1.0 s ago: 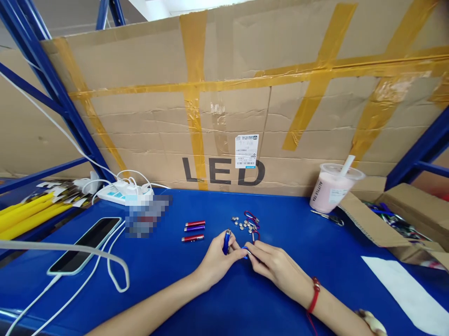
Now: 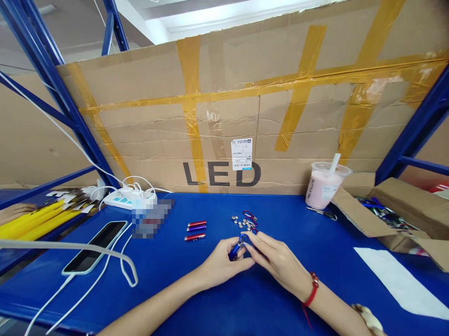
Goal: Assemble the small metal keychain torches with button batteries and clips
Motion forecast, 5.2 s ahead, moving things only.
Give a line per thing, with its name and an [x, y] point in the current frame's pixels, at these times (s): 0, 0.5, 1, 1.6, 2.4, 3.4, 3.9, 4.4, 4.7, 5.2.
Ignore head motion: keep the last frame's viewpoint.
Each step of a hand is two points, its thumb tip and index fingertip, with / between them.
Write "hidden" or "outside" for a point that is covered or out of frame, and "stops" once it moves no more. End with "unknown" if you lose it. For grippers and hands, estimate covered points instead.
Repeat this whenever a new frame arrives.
blue metal torch with clip: [236, 249] [205, 215] [206, 214] [207, 214] [198, 210] stops
left hand: [254, 257]/[238, 253] [214, 204]/[217, 212] [224, 206]/[216, 214] [212, 211]/[214, 208] [200, 211]/[199, 210] unknown
right hand: [252, 249]/[242, 236] [249, 250]/[239, 231] [250, 255]/[239, 246] [249, 256]/[239, 250] [246, 261]/[238, 258] [246, 262]/[237, 260] [247, 265]/[238, 263] [243, 270]/[235, 269] [245, 264]/[236, 264] [251, 249]/[244, 248]

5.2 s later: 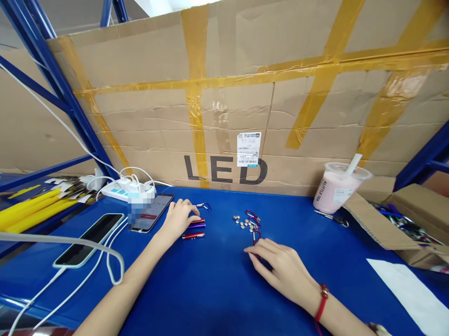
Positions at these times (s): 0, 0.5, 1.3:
red metal torch body: [196, 221] [196, 221] [235, 236]
left hand: [201, 216]/[199, 217] [197, 218]/[196, 219] [235, 237]/[238, 235]
right hand: [254, 255]/[245, 253] [255, 251]/[250, 236] [254, 250]/[250, 228]

